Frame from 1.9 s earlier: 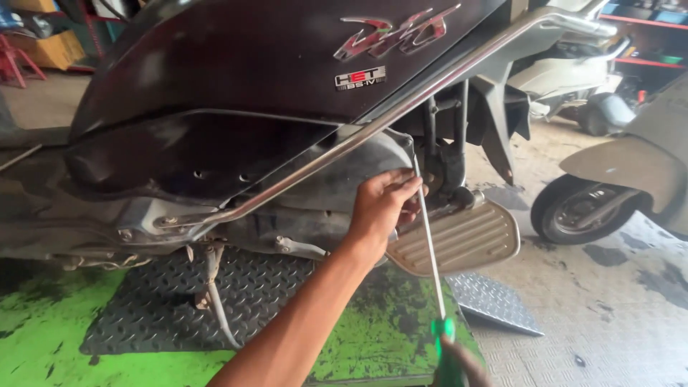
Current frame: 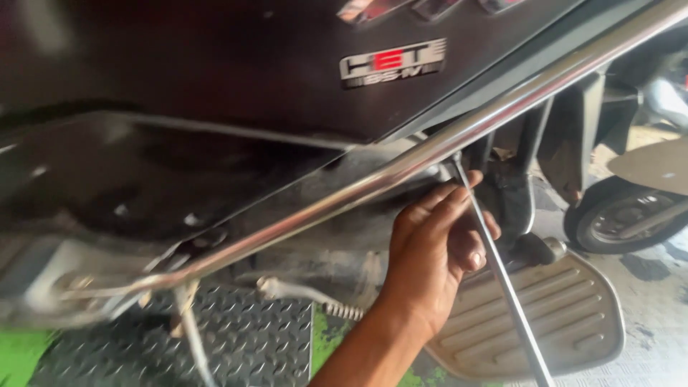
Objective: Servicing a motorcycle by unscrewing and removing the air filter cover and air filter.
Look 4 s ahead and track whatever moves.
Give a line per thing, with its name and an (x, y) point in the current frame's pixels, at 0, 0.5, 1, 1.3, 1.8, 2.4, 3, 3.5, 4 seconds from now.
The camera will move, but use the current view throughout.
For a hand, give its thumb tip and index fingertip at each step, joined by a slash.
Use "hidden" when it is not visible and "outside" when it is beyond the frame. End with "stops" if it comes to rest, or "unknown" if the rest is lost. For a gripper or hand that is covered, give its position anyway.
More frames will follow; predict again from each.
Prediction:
long green-handled screwdriver: (510, 296) (522, 373) (531, 385) outside (538, 311) outside hidden hidden hidden
left hand: (458, 188)/(475, 179) (499, 279)/(524, 289) outside outside outside/(622, 378) unknown

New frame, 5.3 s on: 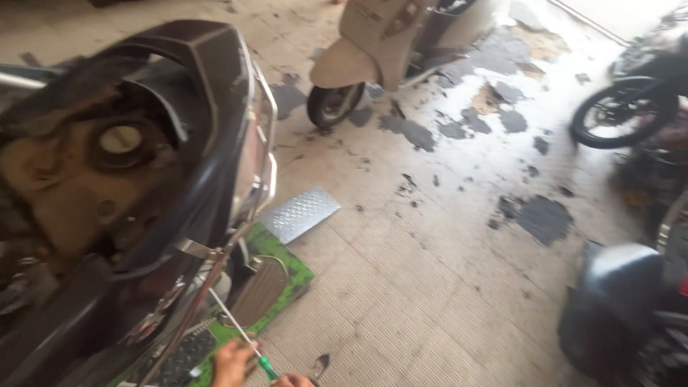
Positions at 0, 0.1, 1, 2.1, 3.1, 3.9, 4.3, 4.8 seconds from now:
long green-handled screwdriver: (244, 334) (249, 341) (279, 346) (279, 342) (280, 351) (289, 349) (285, 344) (282, 350)
left hand: (261, 346)/(261, 336) (258, 338)/(258, 334) (271, 328)/(270, 322) (266, 323)/(268, 320) (264, 323)/(264, 324) (240, 295)/(247, 289) (217, 285)/(228, 279) (208, 295)/(214, 293)

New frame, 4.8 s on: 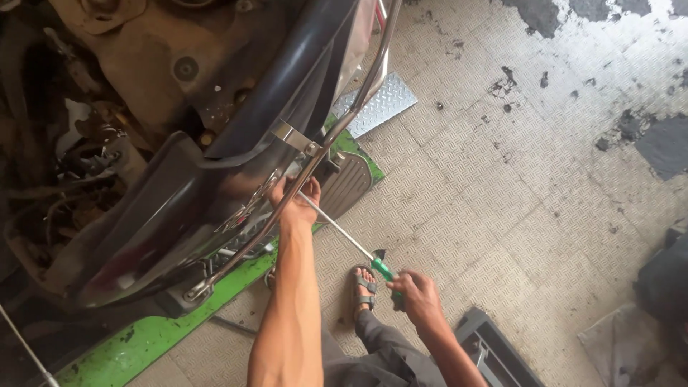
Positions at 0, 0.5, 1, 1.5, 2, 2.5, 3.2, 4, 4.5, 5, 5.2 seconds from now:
long green-handled screwdriver: (359, 246) (411, 264) (381, 207) (367, 201) (364, 192) (363, 192) (364, 190) (363, 196) stops
ribbed metal folding footrest: (348, 184) (348, 184) (352, 172) (344, 167) (346, 155) (346, 154) (348, 151) (341, 158) stops
left hand: (284, 177)/(290, 177) (293, 217)/(297, 214) (322, 196)/(330, 198) (331, 181)/(332, 183) (338, 185)/(337, 184) (330, 180)/(334, 178) (331, 179)/(334, 175) (370, 196)/(369, 198) (368, 200)/(364, 214) (378, 203)/(373, 210) (376, 202)/(369, 209)
right hand: (398, 277)/(392, 283) (439, 296)/(435, 298) (405, 227)/(402, 231) (395, 225)/(393, 228) (393, 218)/(393, 222) (393, 219)/(391, 222) (392, 216)/(389, 218) (379, 224)/(378, 207) (377, 233)/(374, 230) (382, 230)/(381, 228) (385, 231)/(380, 227)

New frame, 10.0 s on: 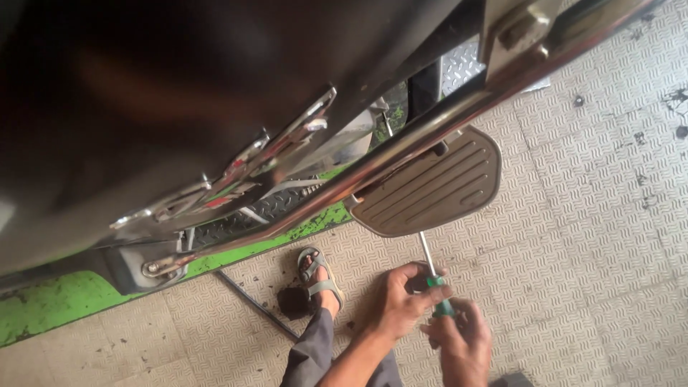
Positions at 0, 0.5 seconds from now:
left hand: (445, 292)/(444, 276) (369, 239)/(376, 235)

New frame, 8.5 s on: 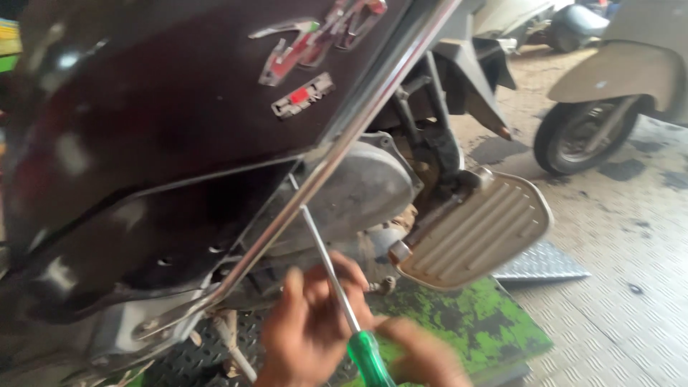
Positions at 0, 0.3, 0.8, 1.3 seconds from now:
long green-handled screwdriver: (341, 296) (321, 288) (320, 298) (326, 292)
left hand: (305, 263)/(348, 274) (306, 268)/(330, 301) (302, 266)/(329, 297) (322, 274)/(354, 287)
right hand: (319, 384)/(332, 343) outside/(380, 315) outside/(368, 306) (381, 354)/(369, 309)

